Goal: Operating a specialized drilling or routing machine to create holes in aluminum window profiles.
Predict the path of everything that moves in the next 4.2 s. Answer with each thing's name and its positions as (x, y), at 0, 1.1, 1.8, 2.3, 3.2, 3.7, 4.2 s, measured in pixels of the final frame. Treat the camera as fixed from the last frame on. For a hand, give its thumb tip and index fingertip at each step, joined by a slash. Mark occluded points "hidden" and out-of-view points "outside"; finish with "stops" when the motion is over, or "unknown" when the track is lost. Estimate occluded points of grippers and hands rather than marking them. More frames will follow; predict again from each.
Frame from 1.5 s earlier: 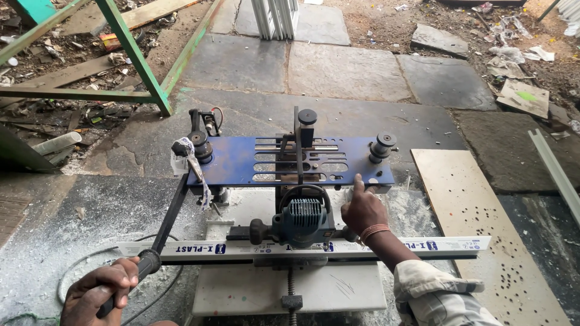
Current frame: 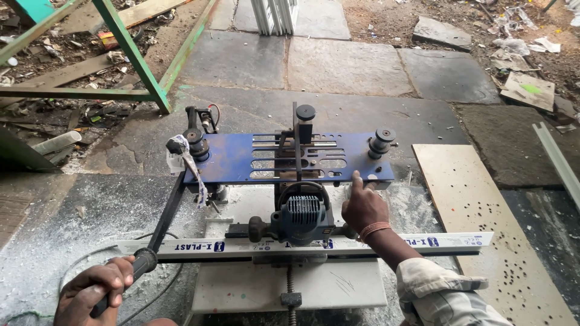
right hand: (351, 201)/(358, 170) (352, 202)/(355, 171) (354, 203)/(351, 173) (357, 203)/(352, 178) (361, 202)/(354, 188) stops

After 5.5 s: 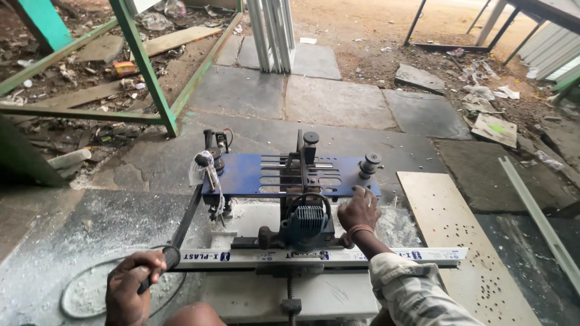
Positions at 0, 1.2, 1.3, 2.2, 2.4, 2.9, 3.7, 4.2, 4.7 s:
black lever handle: (176, 245) (176, 246) (177, 246) (175, 247) (175, 245) (175, 251) (181, 247) (185, 240) (186, 236)
left hand: (145, 271)/(157, 265) (137, 275)/(149, 270) (137, 274)/(150, 271) (132, 275)/(145, 274) (131, 276)/(144, 273) (133, 279)/(145, 274) (145, 264)/(160, 263) (156, 254)/(172, 259) (160, 251)/(174, 256)
right hand: (346, 206)/(354, 189) (350, 201)/(380, 195) (353, 199)/(376, 193) (351, 199)/(360, 205) (351, 198)/(359, 205) (349, 198)/(361, 204) (345, 210)/(359, 207) (347, 209)/(357, 206) (352, 220)/(356, 208)

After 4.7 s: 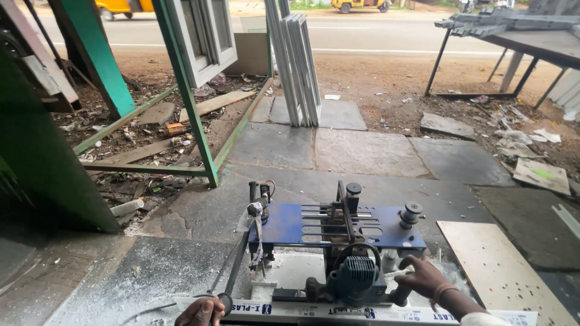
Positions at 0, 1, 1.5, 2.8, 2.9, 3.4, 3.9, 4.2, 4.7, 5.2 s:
left hand: (207, 301)/(218, 306) (201, 296)/(212, 301) (197, 299)/(209, 306) (203, 309)/(216, 294) (203, 309)/(216, 296) (201, 309)/(213, 299) (200, 309)/(213, 300) stops

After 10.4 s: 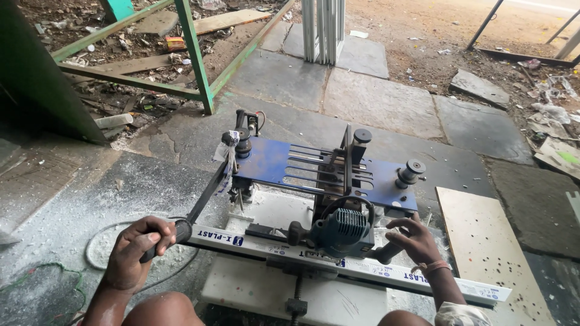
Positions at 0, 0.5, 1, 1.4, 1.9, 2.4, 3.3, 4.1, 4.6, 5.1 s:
left hand: (154, 238)/(167, 233) (156, 235)/(168, 231) (157, 231)/(169, 227) (156, 231)/(168, 226) (157, 232)/(169, 226) (156, 233)/(167, 227) (153, 232)/(165, 226) (154, 233)/(166, 226) (152, 234)/(164, 227) (154, 233)/(168, 221)
right hand: (388, 237)/(390, 228) (390, 240)/(391, 229) (391, 239)/(390, 226) (391, 238)/(390, 224) (393, 237)/(394, 228) (394, 238)/(395, 230) (394, 238)/(395, 228) (395, 238)/(398, 230) (394, 236)/(396, 217) (389, 229)/(388, 222)

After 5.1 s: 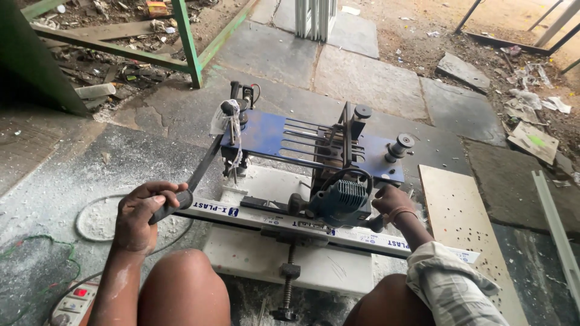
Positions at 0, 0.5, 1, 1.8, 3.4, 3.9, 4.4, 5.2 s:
black lever handle: (190, 187) (191, 189) (192, 189) (191, 188) (176, 215) (174, 211) (177, 205) (183, 194)
teal router motor head: (343, 200) (345, 199) (346, 198) (344, 197) (352, 221) (353, 219) (349, 213) (341, 203)
left hand: (158, 200)/(171, 189) (156, 204)/(171, 198) (154, 207)/(169, 205) (149, 202)/(151, 227) (92, 219)/(90, 230) (103, 208)/(100, 220) unknown
right hand: (378, 200)/(377, 194) (382, 195)/(388, 190) (390, 193)/(388, 189) (395, 192)/(389, 188) (399, 188)/(394, 185) (401, 188)/(395, 187) (396, 187)/(391, 186) (391, 191)/(389, 189)

